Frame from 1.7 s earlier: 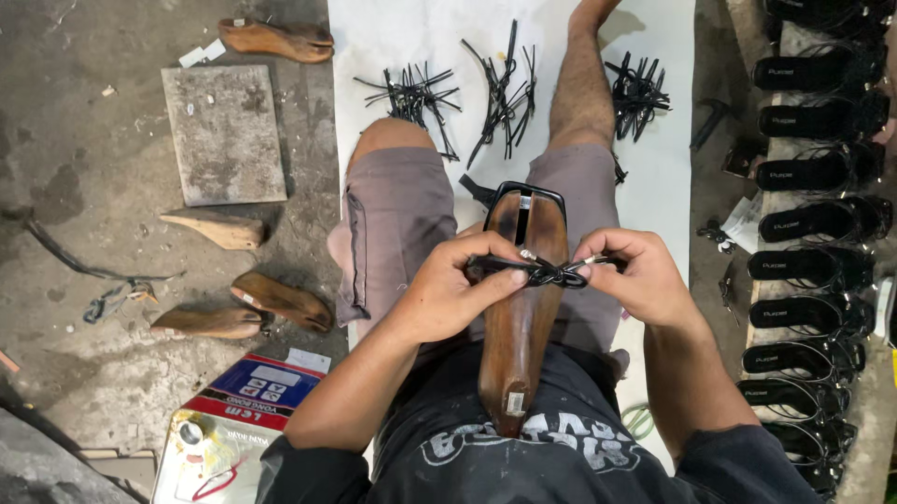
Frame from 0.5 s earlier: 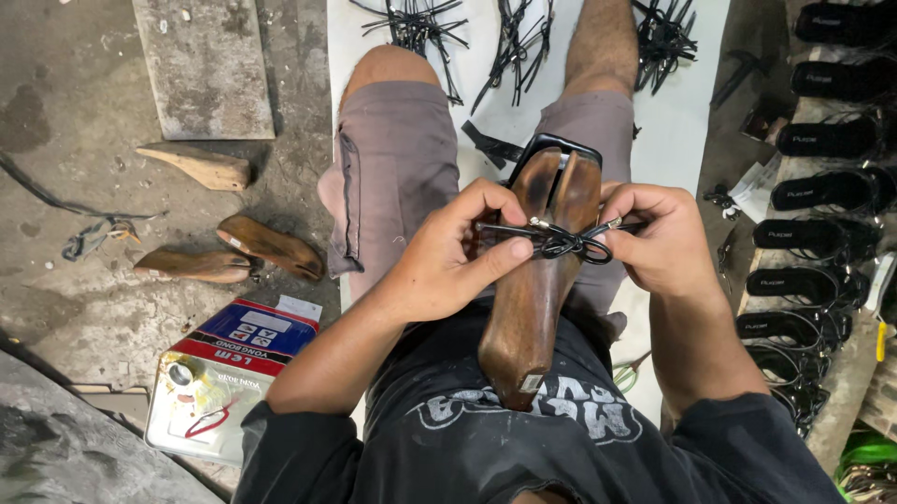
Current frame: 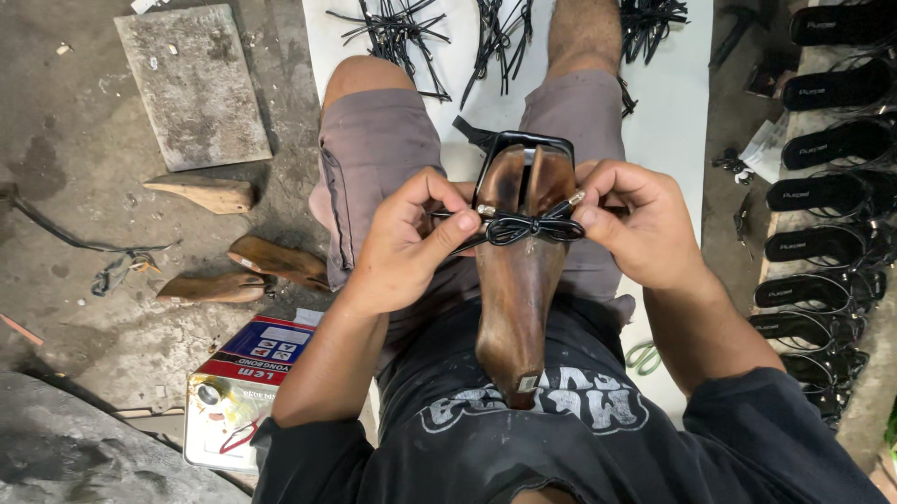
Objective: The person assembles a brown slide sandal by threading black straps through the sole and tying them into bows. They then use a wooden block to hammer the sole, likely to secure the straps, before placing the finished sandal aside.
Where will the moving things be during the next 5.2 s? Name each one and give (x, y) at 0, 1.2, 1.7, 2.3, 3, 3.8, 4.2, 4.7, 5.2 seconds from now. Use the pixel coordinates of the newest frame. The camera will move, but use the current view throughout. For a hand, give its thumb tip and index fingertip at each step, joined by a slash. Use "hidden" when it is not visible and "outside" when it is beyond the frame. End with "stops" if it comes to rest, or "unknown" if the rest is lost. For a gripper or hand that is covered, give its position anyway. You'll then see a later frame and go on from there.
wooden shoe last with black-edged sandal sole: (520, 266) (533, 304) (527, 291) (506, 299) (517, 291) (524, 275) (496, 287) (469, 337) (509, 294)
black bow strap with metal tips: (533, 227) (551, 255) (536, 257) (493, 276) (514, 266) (534, 238) (485, 259) (441, 335) (497, 286)
left hand: (470, 218)/(462, 216) (485, 227)/(488, 221) (488, 251)/(486, 196) (456, 260)/(463, 234) (477, 258)/(481, 224) (465, 250)/(459, 255) (437, 265)/(434, 263) (405, 319)/(419, 268) (455, 290)/(439, 287)
right hand: (578, 218)/(590, 212) (606, 248)/(621, 241) (590, 246)/(612, 238) (578, 241)/(574, 238) (580, 235)/(561, 217) (602, 258)/(599, 249) (570, 272)/(573, 264) (551, 298)/(545, 278) (564, 296)/(537, 237)

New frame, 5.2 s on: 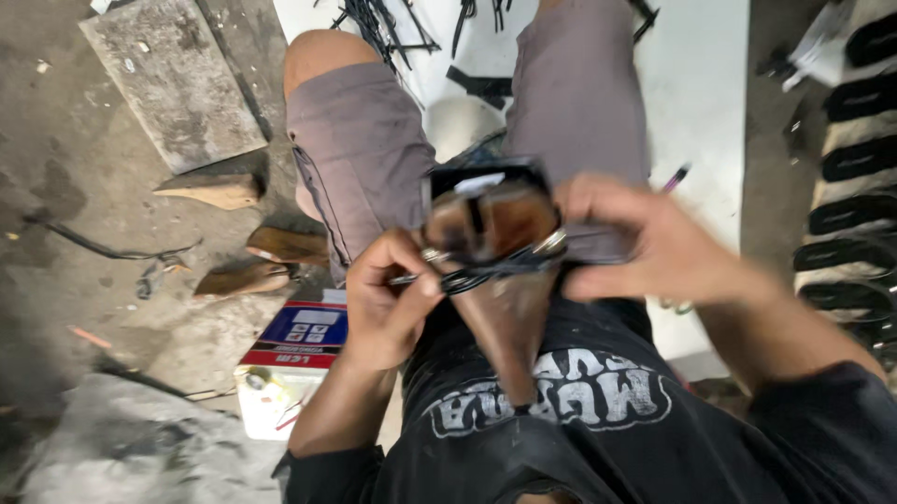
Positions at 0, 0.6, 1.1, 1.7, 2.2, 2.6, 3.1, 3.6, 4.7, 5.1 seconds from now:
wooden shoe last with black-edged sandal sole: (498, 280) (546, 315) (548, 362) (563, 232) (544, 180) (320, 33) outside outside (501, 207) (508, 204)
black bow strap with metal tips: (484, 273) (603, 249) (604, 348) (579, 180) (555, 133) outside outside outside (501, 162) (514, 163)
black bow strap with metal tips and long ends: hidden hidden hidden hidden hidden hidden outside outside (534, 238) (546, 241)
left hand: (441, 278)/(425, 274) (499, 251)/(512, 240) (546, 315)/(655, 242) (544, 265)/(549, 210) (552, 255)/(537, 199) (323, 77)/(339, 63) (350, 26)/(348, 36) (352, 28)/(360, 4) (487, 239)/(469, 192) (496, 240)/(473, 191)
right hand: (555, 286)/(523, 212) (598, 171)/(603, 181) (583, 347)/(577, 299) (539, 90)/(547, 118) (528, 19)/(524, 56) unknown

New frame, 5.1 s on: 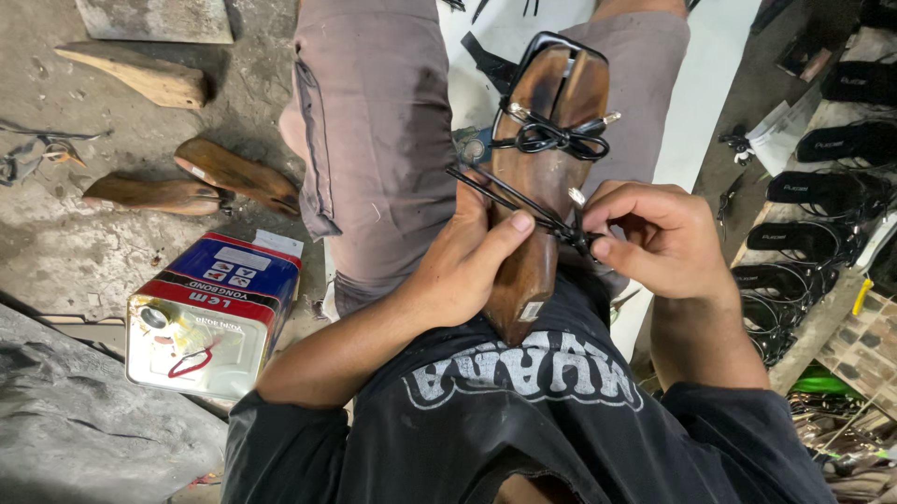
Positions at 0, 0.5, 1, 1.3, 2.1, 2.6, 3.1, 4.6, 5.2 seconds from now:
wooden shoe last with black-edged sandal sole: (540, 182) (528, 183) (515, 177) (520, 181) (534, 188) (553, 201) (551, 196) (429, 257) (609, 225)
black bow strap with metal tips: (561, 137) (544, 134) (523, 124) (528, 130) (547, 134) (577, 152) (574, 145) (397, 278) (592, 234)
black bow strap with metal tips and long ends: (568, 232) (558, 225) (547, 222) (557, 217) (562, 250) (563, 239) (564, 240) (431, 352) (548, 342)
left hand: (523, 217)/(497, 159) (513, 209)/(495, 169) (496, 206)/(492, 164) (496, 214)/(492, 173) (513, 217)/(474, 123) (532, 261)/(522, 199) (519, 237)/(525, 226) (414, 284)/(474, 253) (523, 330)/(515, 307)
right hand: (598, 244)/(590, 228) (601, 238)/(590, 224) (608, 262)/(609, 240) (663, 234)/(645, 226) (600, 262)/(597, 251) (609, 255)/(591, 245) (598, 262)/(595, 243) (538, 323)/(530, 310) (715, 170)/(613, 154)

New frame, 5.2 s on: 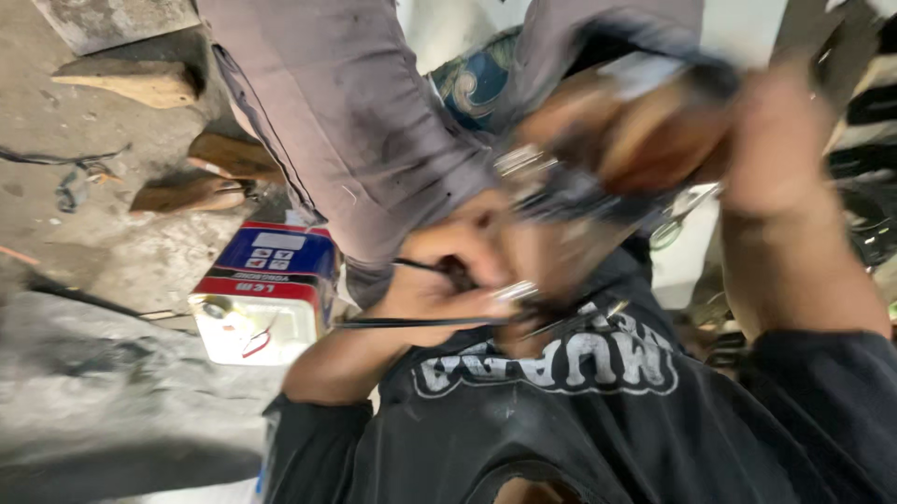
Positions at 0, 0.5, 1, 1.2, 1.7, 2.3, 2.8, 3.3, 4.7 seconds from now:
wooden shoe last with black-edged sandal sole: (596, 182) (601, 210) (657, 241) (652, 256) (679, 297) (527, 137) (494, 137) (480, 150) (587, 202)
black bow strap with metal tips: (575, 196) (681, 165) (778, 193) (762, 219) (810, 387) (537, 92) (468, 82) (434, 91) (664, 141)
black bow strap with metal tips and long ends: (547, 319) (648, 277) (695, 304) (681, 321) (704, 386) (532, 221) (466, 203) (423, 205) (626, 257)
left hand: (517, 308)/(507, 282) (508, 253)/(499, 241) (542, 259)/(542, 252) (545, 273)/(542, 256) (557, 324)/(627, 251) (538, 278)/(501, 128) (418, 168)/(461, 145) (405, 164)/(476, 137) (519, 214)/(502, 210)
right hand: (716, 102)/(581, 90) (763, 43)/(667, 45) outside/(868, 64) outside/(878, 95) outside (704, 13)/(693, 16) (592, 185)/(588, 173) (567, 204)/(555, 196) (801, 14)/(660, 25)

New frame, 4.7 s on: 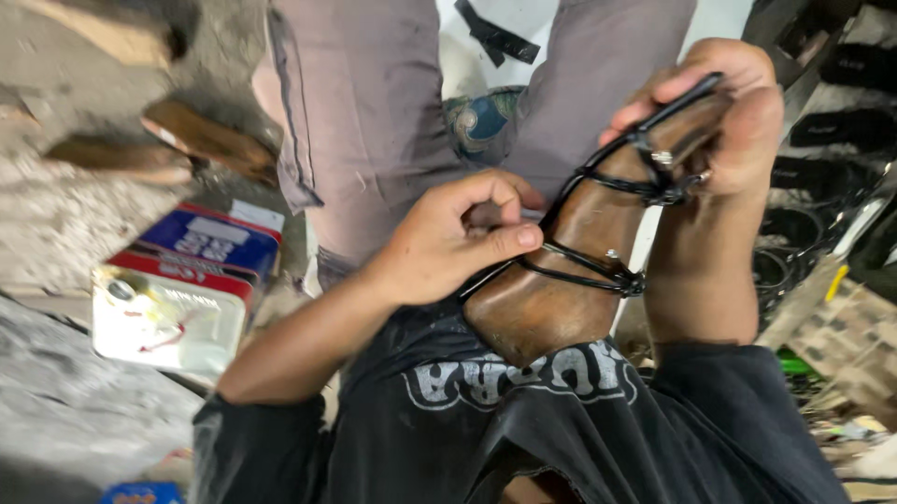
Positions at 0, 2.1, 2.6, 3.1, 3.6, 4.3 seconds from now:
wooden shoe last with black-edged sandal sole: (596, 231) hidden hidden hidden outside outside
hammer with wooden handle: hidden (665, 107) (665, 107) (665, 107) (656, 68) outside
right hand: (777, 113)/(664, 105) outside outside outside (590, 80)/(606, 82) outside

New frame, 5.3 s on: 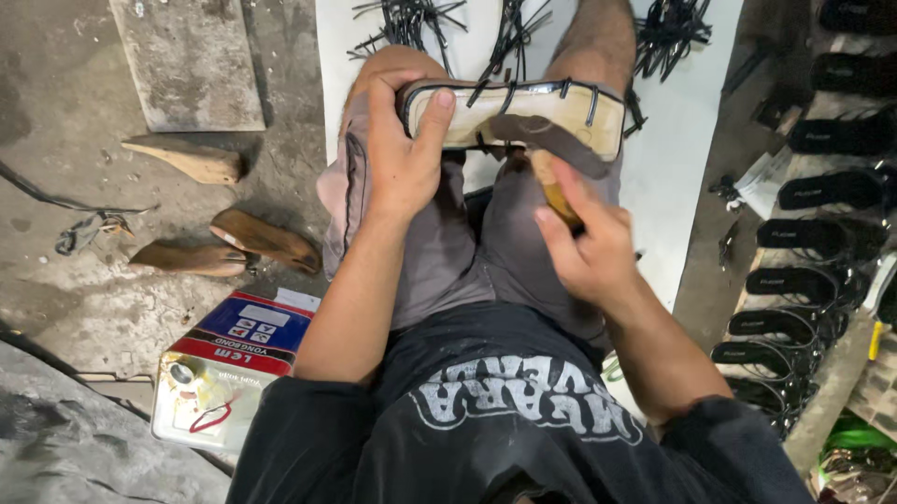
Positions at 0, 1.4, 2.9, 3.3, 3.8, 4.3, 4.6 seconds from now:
wooden shoe last with black-edged sandal sole: (509, 119) (517, 115) (520, 124) (520, 125) (519, 121) (531, 118) (509, 171)
hammer with wooden handle: (551, 168) (559, 141) (685, 169) (668, 191) (736, 282) (621, 191) (669, 165)
left hand: (445, 93)/(417, 72) (438, 95)/(416, 76) (437, 79)/(418, 73) (437, 77)/(424, 73) (437, 76)/(427, 70) (452, 72)/(440, 66) (427, 130)/(416, 123)
right hand: (549, 230)/(563, 196) (569, 217)/(573, 171) (651, 222)/(661, 207) (631, 250)/(655, 219) (626, 259)/(636, 227) (601, 240)/(628, 208) (640, 206)/(665, 169)

